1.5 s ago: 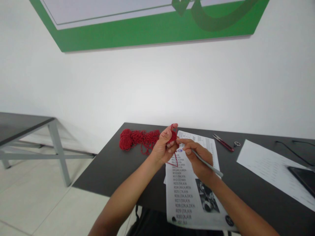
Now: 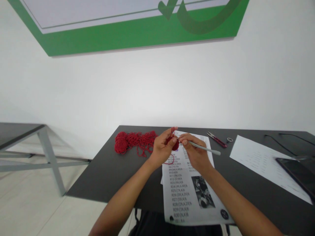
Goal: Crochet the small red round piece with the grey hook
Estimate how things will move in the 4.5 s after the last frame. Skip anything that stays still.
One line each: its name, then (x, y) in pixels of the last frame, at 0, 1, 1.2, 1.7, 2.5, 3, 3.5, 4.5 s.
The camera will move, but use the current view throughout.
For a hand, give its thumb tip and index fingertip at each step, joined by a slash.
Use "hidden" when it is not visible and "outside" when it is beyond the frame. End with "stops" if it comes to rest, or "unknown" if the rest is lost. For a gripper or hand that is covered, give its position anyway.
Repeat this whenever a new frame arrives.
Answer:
grey crochet hook: (200, 147) (192, 165) (192, 164) (190, 162) (200, 154) (198, 149) stops
small red round crochet piece: (174, 143) (177, 145) (179, 149) (177, 147) (175, 146) (174, 146) (172, 144) (168, 143)
left hand: (177, 138)/(176, 128) (181, 141)/(173, 127) (182, 141)/(174, 127) (181, 142)/(175, 128) (178, 144)/(172, 123) (179, 146)/(171, 122) (177, 143)/(171, 122) (168, 138)/(173, 124)
right hand: (183, 141)/(180, 142) (178, 150)/(175, 145) (179, 150)/(177, 144) (178, 149)/(176, 143) (180, 147)/(183, 148) (188, 142)/(185, 141) (187, 142)/(181, 142) (187, 144)/(182, 147)

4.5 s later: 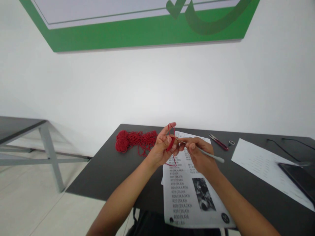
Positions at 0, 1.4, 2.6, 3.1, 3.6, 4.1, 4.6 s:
grey crochet hook: (202, 151) (204, 150) (207, 138) (209, 137) (210, 135) (208, 136) (208, 137)
small red round crochet piece: (171, 143) (184, 147) (187, 150) (185, 151) (183, 147) stops
left hand: (171, 138)/(176, 124) (181, 143)/(176, 125) (186, 148)/(181, 126) (186, 148)/(182, 127) (185, 144)/(181, 125) stops
right hand: (190, 145)/(185, 148) (185, 144)/(187, 142) (197, 139)/(191, 141) (199, 137)/(193, 141) (195, 136)/(191, 139) (193, 136)/(190, 139) (192, 137)/(189, 139)

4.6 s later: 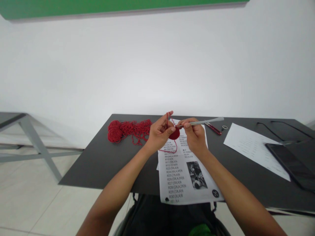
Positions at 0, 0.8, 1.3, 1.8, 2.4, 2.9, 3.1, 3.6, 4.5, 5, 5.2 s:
grey crochet hook: (202, 122) (199, 127) (198, 120) (203, 118) (206, 118) (207, 124) (205, 126) (194, 138) (185, 146) (193, 144) (192, 140)
small red round crochet piece: (174, 133) (171, 130) (175, 133) (176, 134) (176, 134) (175, 133) (174, 133) (173, 133) (174, 131) (172, 130) (170, 128)
left hand: (176, 129)/(173, 111) (173, 128)/(175, 115) (178, 129)/(173, 110) (180, 131)/(175, 110) (179, 132)/(175, 110) (178, 131)/(174, 110) (178, 131)/(174, 110) (177, 130)/(173, 111) (175, 125)/(172, 112) (173, 128)/(171, 111) (176, 129)/(166, 104)
right hand: (185, 122)/(182, 125) (181, 126)/(179, 127) (186, 121)/(182, 125) (189, 119)/(185, 124) (189, 120)/(185, 125) (185, 125)/(182, 127) (183, 126)/(181, 128) (177, 133)/(174, 133) (176, 134)/(171, 131) (174, 134)/(171, 133) (173, 132)/(172, 131)

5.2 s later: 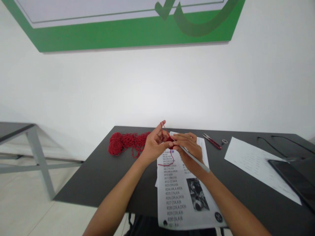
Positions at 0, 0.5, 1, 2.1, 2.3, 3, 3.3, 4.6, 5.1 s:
grey crochet hook: (191, 155) (187, 158) (182, 162) (192, 160) (194, 157) (197, 153) (195, 157) (202, 138) (204, 141)
small red round crochet piece: (170, 142) (164, 138) (165, 138) (172, 145) (170, 146) (165, 145) (164, 145) (174, 147) (173, 147)
left hand: (175, 144)/(166, 119) (168, 137)/(163, 120) (167, 135)/(165, 122) (174, 139)/(175, 130) (173, 141)/(170, 127) (168, 142)/(169, 126) (165, 140)/(170, 129) (181, 146)/(174, 131) (181, 145)/(174, 130)
right hand: (173, 146)/(172, 145) (173, 145)/(171, 145) (172, 148)/(169, 147) (176, 146)/(171, 143) (175, 147)/(173, 147) (180, 147)/(176, 148) (178, 149)/(175, 151) (188, 137)/(184, 140) (185, 138)/(181, 142)

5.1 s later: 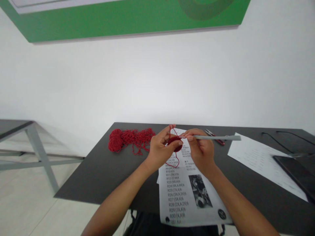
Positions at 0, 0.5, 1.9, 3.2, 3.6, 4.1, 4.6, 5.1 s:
grey crochet hook: (210, 138) (202, 151) (200, 140) (201, 151) (199, 147) (203, 140) (207, 137) (208, 147)
small red round crochet piece: (175, 144) (173, 141) (172, 140) (167, 141) (166, 141) (173, 141) stops
left hand: (184, 141)/(176, 126) (178, 139)/(175, 125) (176, 137)/(174, 128) (167, 135)/(172, 128) (164, 136)/(172, 132) (182, 141)/(177, 131) (184, 141)/(178, 131) (181, 140)/(177, 131)
right hand: (188, 135)/(184, 138) (181, 142)/(177, 141) (188, 133)/(183, 137) (183, 143)/(181, 144) (189, 141)/(185, 146) (185, 136)/(183, 134) (190, 133)/(186, 136) (185, 139)/(183, 140)

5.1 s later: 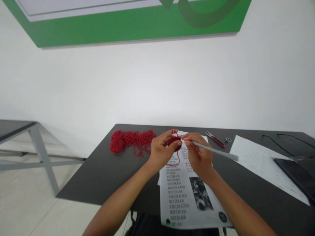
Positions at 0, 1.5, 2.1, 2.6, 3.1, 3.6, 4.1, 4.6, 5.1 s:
grey crochet hook: (209, 149) (205, 154) (195, 160) (200, 142) (195, 157) (199, 158) (202, 152) (201, 153) (199, 147)
small red round crochet piece: (175, 144) (177, 147) (169, 140) (171, 141) (173, 140) (173, 143) (170, 144) stops
left hand: (182, 142)/(178, 133) (172, 141)/(171, 118) (173, 138)/(164, 115) (174, 139)/(168, 119) (177, 139)/(173, 123) (174, 137)/(172, 123) (174, 142)/(168, 119) (170, 140)/(166, 119) (166, 139)/(171, 123)
right hand: (186, 141)/(184, 141) (182, 145)/(179, 146) (177, 147)/(175, 147) (188, 136)/(183, 141) (179, 144)/(173, 140) (178, 147)/(174, 145) (182, 147)/(180, 147) (183, 146)/(181, 147) (189, 141)/(186, 145)

